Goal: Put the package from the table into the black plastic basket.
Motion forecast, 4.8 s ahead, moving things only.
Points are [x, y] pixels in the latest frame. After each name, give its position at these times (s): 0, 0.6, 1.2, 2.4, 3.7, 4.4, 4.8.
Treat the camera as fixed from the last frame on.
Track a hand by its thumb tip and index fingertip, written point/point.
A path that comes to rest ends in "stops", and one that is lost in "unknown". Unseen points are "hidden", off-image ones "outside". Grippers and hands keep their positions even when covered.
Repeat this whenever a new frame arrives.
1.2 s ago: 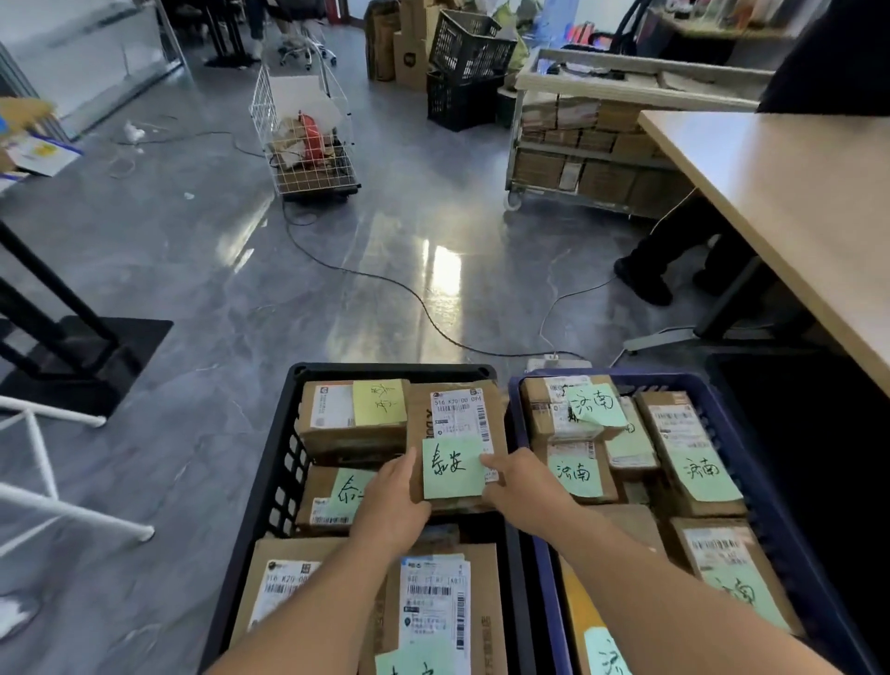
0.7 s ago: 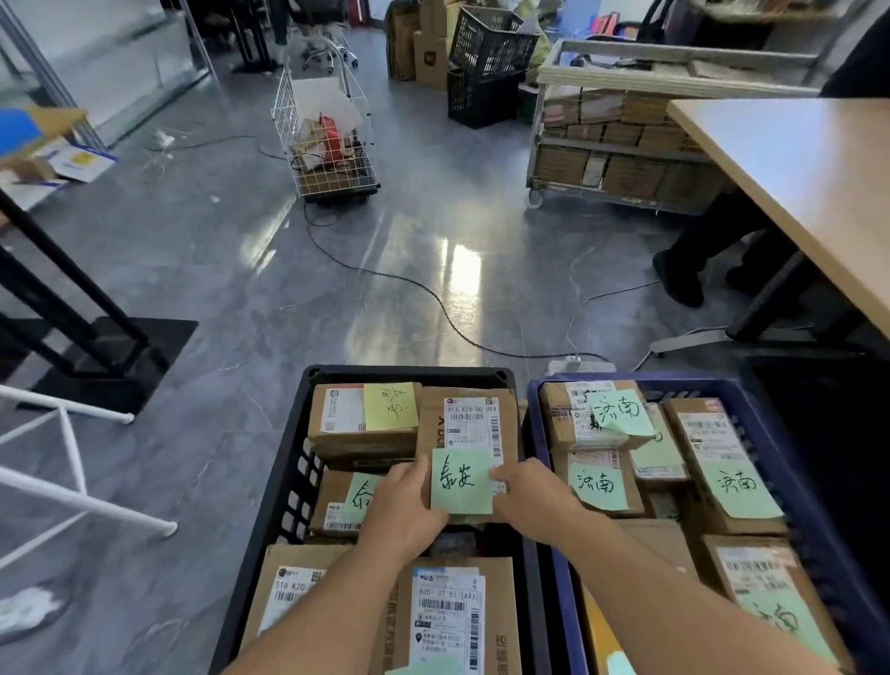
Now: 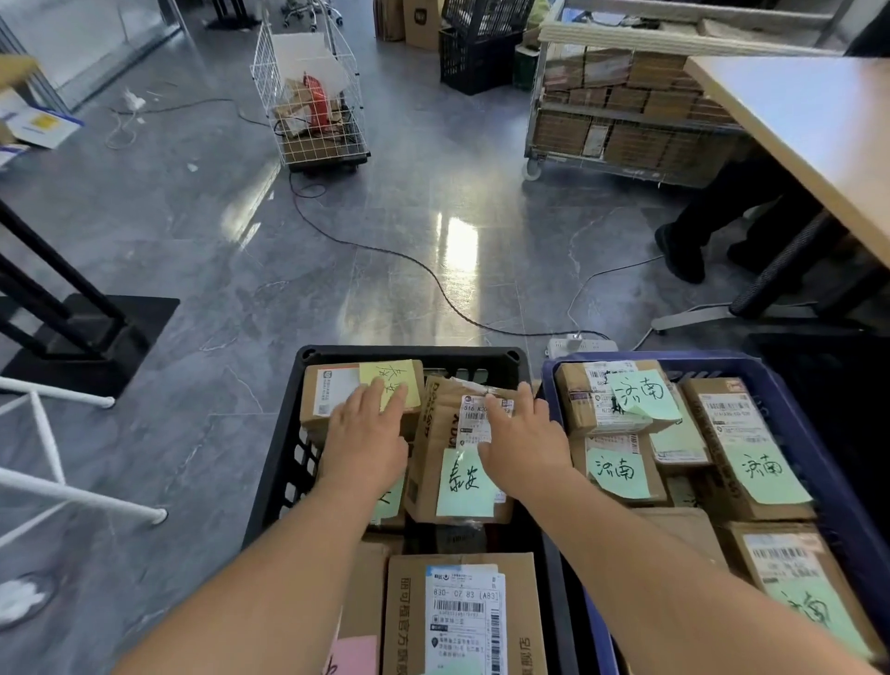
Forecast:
small cardboard package with green sticky note: [464, 450] [455, 476] [466, 446] [471, 448] [469, 481] stops
left hand: [398, 428]/[401, 372] [398, 428]/[384, 397] [433, 444]/[408, 409] [428, 471]/[414, 417] [433, 488]/[426, 442] [368, 452]/[366, 386] [410, 579]/[374, 490]
right hand: [482, 435]/[486, 385] [422, 424]/[452, 378] [505, 449]/[511, 420] [500, 475]/[508, 448] [479, 499]/[480, 456] [416, 456]/[383, 395] [440, 611]/[402, 521]

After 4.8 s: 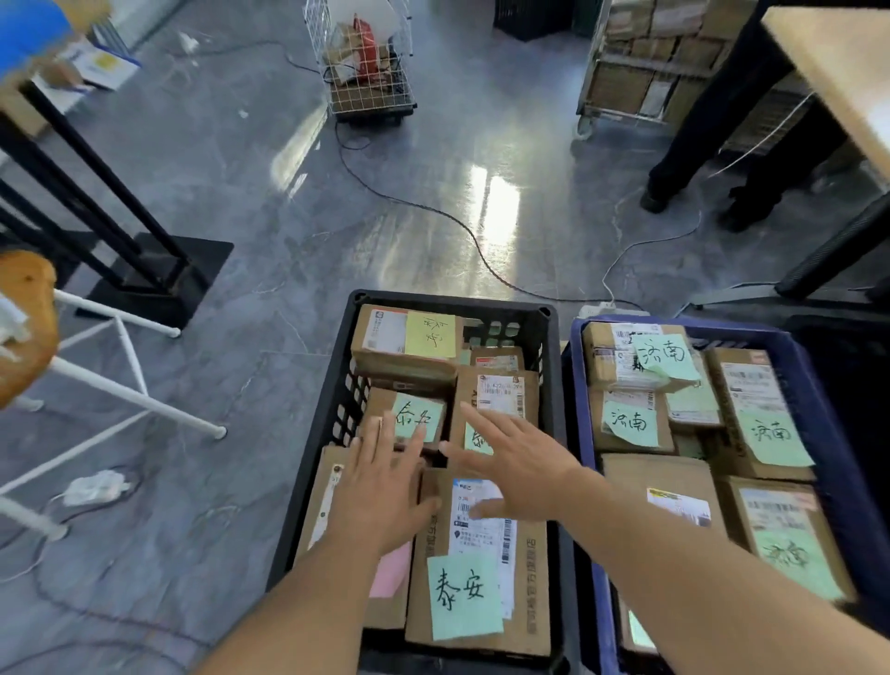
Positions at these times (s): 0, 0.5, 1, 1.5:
left hand: [440, 486]/[415, 412] [451, 586]/[427, 488] [679, 599]/[662, 497] [731, 621]/[699, 520]
right hand: [465, 511]/[437, 440] [500, 570]/[458, 501] [705, 591]/[682, 495] [806, 635]/[775, 566]

